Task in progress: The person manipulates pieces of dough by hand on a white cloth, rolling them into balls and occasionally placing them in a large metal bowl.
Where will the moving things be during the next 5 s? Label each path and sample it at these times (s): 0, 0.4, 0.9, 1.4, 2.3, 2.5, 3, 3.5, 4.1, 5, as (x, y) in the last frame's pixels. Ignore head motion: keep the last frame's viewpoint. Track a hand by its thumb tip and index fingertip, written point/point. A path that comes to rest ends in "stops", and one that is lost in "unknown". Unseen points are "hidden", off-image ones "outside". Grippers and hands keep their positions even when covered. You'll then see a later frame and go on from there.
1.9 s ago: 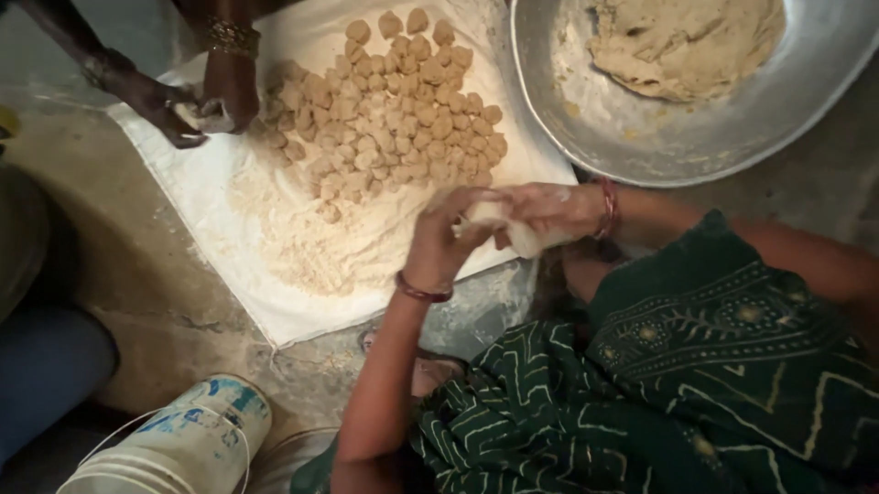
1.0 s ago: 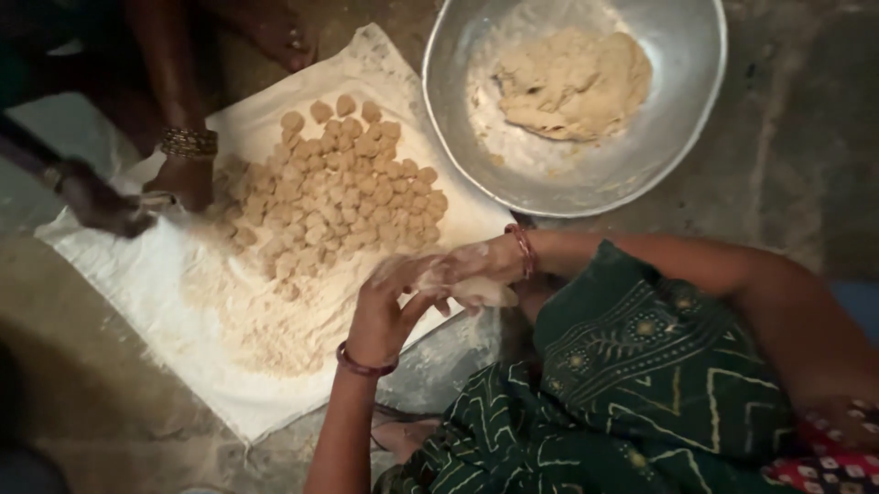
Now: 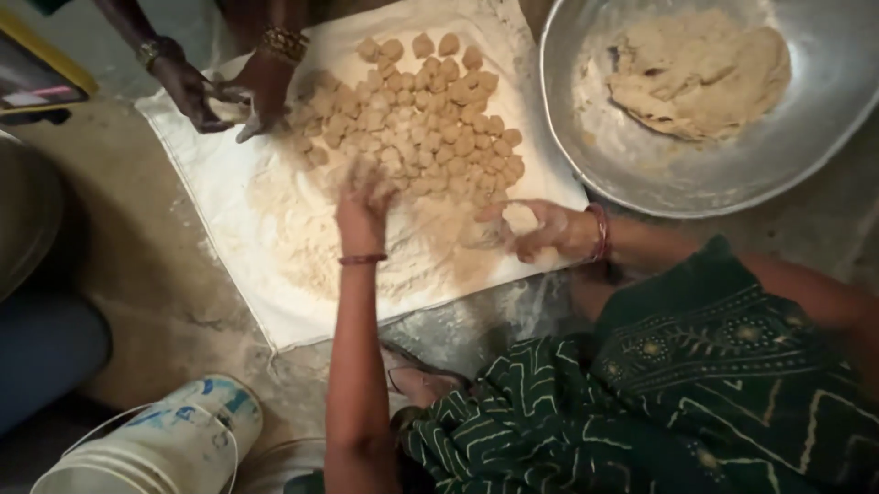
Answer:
hand-sized roll of dough: (519, 220) (515, 241) (541, 262) (541, 263) (524, 188) (523, 203) (530, 257) (532, 246) (510, 226) (526, 260)
left hand: (399, 197)/(394, 181) (502, 228)/(511, 208) (511, 255)/(520, 226) (510, 254)/(513, 237) (526, 227)/(516, 189) (502, 224)/(501, 189) (497, 253)/(504, 224) (432, 219)/(438, 209) (499, 230)/(509, 208) (494, 250)/(497, 230)
right hand: (516, 248)/(489, 224) (498, 254)/(496, 258) (544, 244)/(535, 263) (525, 245)/(524, 263) (513, 154)/(499, 166) (507, 191)/(495, 213) (510, 249)/(495, 265) (506, 234)/(514, 254) (493, 247)/(488, 246) (496, 248)/(494, 270)

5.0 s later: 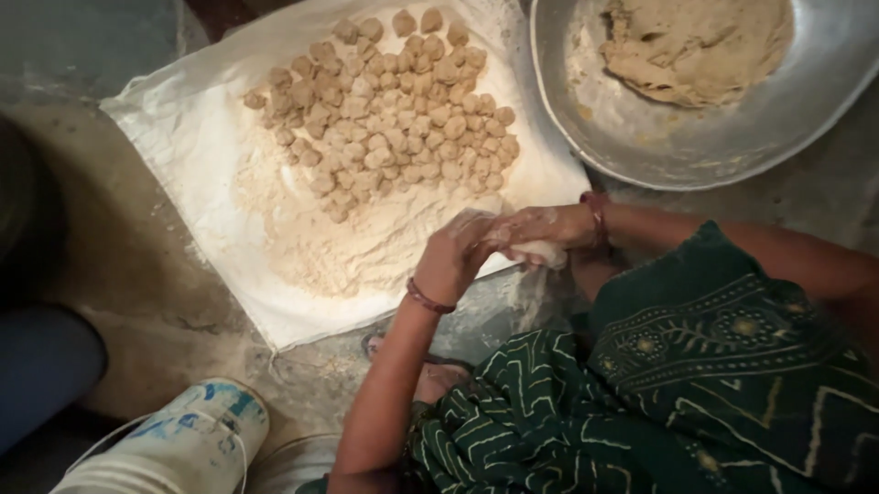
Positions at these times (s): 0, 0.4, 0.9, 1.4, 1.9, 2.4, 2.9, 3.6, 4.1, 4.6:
hand-sized roll of dough: (533, 250) (520, 236) (507, 235) (516, 253) (513, 225) (516, 249) (519, 234) (511, 242) (502, 218) (497, 234)
left hand: (499, 242)/(501, 220) (395, 197)/(394, 181) (486, 230)/(486, 202) (487, 250)/(482, 230) (392, 190)/(388, 178) (492, 245)/(494, 218) (409, 221)/(396, 200) (491, 244)/(488, 223) (377, 207)/(361, 191) (481, 238)/(480, 208)
right hand: (501, 239)/(501, 262) (500, 215)/(497, 237) (496, 209)/(483, 242) (495, 244)/(482, 256) (499, 194)/(472, 219) (508, 240)/(484, 251) (494, 233)/(490, 245) (493, 245)/(497, 260) (489, 205)/(467, 217) (487, 231)/(481, 251)

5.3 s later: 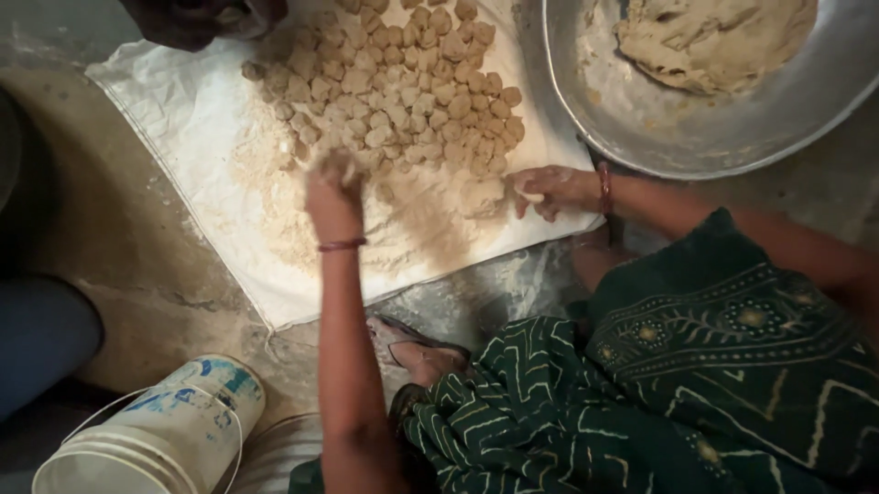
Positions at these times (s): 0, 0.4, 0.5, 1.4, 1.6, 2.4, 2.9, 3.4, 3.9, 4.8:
hand-sized roll of dough: (527, 192) (474, 206) (470, 207) (483, 193) (478, 197) (474, 202) (479, 210) (472, 196) (484, 177) (481, 197)
left hand: (363, 179)/(359, 170) (474, 210)/(458, 203) (474, 210)/(457, 205) (477, 211)/(469, 193) (483, 203)/(476, 183) (466, 210)/(455, 196) (469, 215)/(463, 215) (468, 194)/(456, 185) (364, 160)/(368, 144) (477, 201)/(462, 180)
right hand: (519, 187)/(503, 187) (485, 216)/(470, 196) (483, 217)/(467, 200) (487, 171)/(469, 185) (483, 176)/(466, 188) (489, 199)/(478, 189) (497, 205)/(474, 195) (481, 188)/(460, 171) (488, 183)/(479, 169) (497, 169)/(498, 166)

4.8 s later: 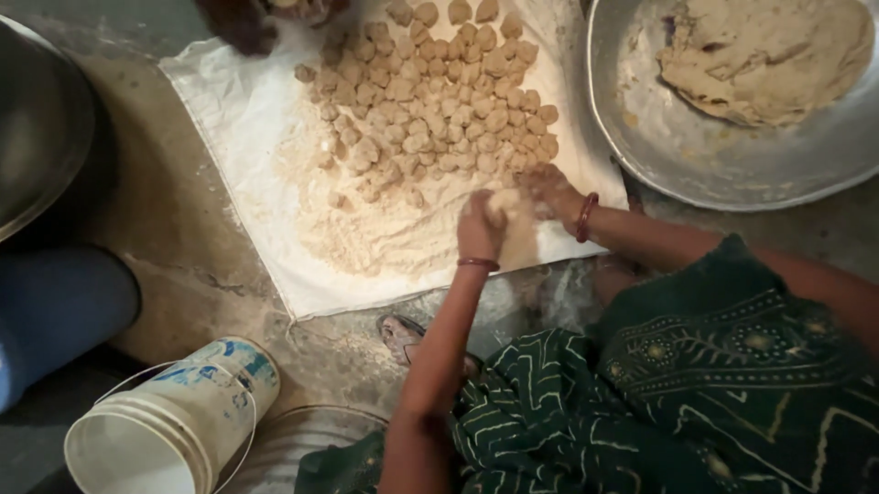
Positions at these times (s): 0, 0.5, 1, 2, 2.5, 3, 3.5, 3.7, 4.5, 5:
hand-sized roll of dough: (508, 203) (480, 143) (468, 172) (472, 160) (506, 208) (530, 238) (540, 225) (533, 227) (530, 211) (531, 237)
left hand: (503, 207)/(490, 185) (456, 126)/(451, 104) (444, 142)/(448, 118) (427, 126)/(405, 91) (475, 197)/(462, 146) (492, 232)/(493, 212) (391, 154)/(383, 135) (439, 168)/(438, 157) (517, 215)/(513, 193) (505, 235)/(510, 195)
right hand: (526, 176)/(527, 173) (504, 115)/(479, 112) (489, 144)/(470, 135) (479, 162)/(460, 143) (484, 189)/(478, 216) (493, 227)/(493, 246) (506, 200)/(496, 218) (504, 200)/(484, 196) (519, 160)/(514, 178) (506, 212)/(498, 256)

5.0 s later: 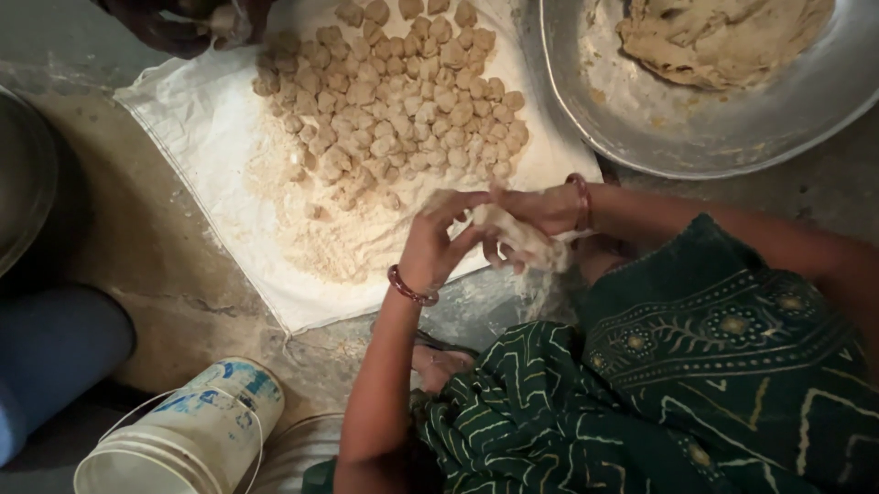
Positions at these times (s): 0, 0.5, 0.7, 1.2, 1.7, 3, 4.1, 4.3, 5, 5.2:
hand-sized roll of dough: (516, 232) (526, 244) (530, 237) (489, 198) (496, 193) (519, 239) (497, 166) (503, 179) (515, 241) (516, 243)
left hand: (490, 232)/(490, 192) (491, 235)/(495, 221) (455, 213)/(460, 203) (416, 198)/(417, 197) (484, 213)/(451, 192) (492, 239)/(491, 201) (484, 190)/(470, 156) (514, 198)/(501, 165) (493, 246)/(493, 211) (489, 244)/(488, 225)
right hand: (489, 210)/(486, 253) (493, 233)/(505, 255) (490, 221)/(514, 240) (481, 193)/(472, 182) (498, 174)/(495, 178) (492, 215)/(483, 245) (497, 133)/(478, 120) (502, 141)/(486, 157) (485, 231)/(496, 254) (489, 237)/(511, 255)

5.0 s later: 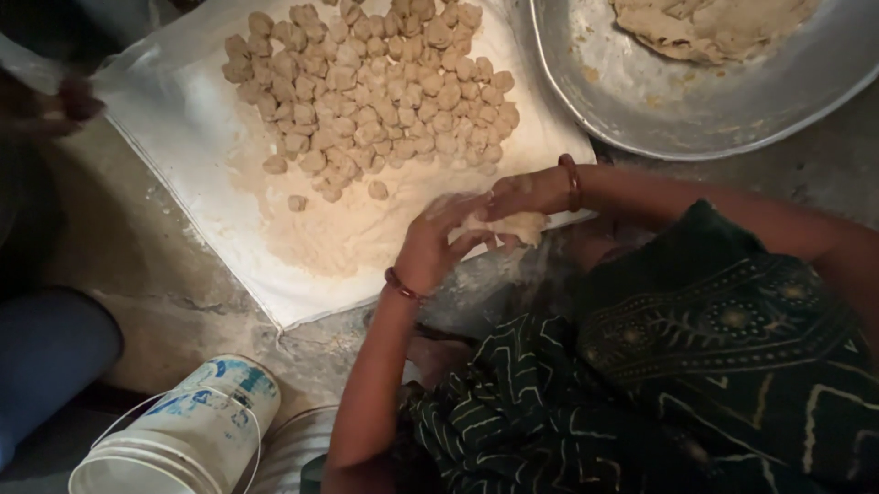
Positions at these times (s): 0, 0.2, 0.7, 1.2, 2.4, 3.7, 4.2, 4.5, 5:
hand-sized roll of dough: (508, 226) (510, 228) (499, 172) (507, 174) (519, 196) (500, 220) (495, 217) (486, 221) (495, 167)
left hand: (485, 233)/(484, 196) (482, 230)/(480, 210) (406, 168)/(389, 148) (493, 189)/(493, 173) (407, 194)/(395, 177) (478, 232)/(475, 194) (473, 225)/(468, 193) (470, 221)/(469, 204) (411, 157)/(396, 129)
right hand: (477, 216)/(489, 240) (481, 223)/(504, 240) (480, 142)/(456, 142) (483, 152)/(474, 147) (487, 187)/(495, 207) (472, 210)/(481, 237) (478, 207)/(471, 225) (472, 216)/(483, 235) (480, 138)/(452, 140)

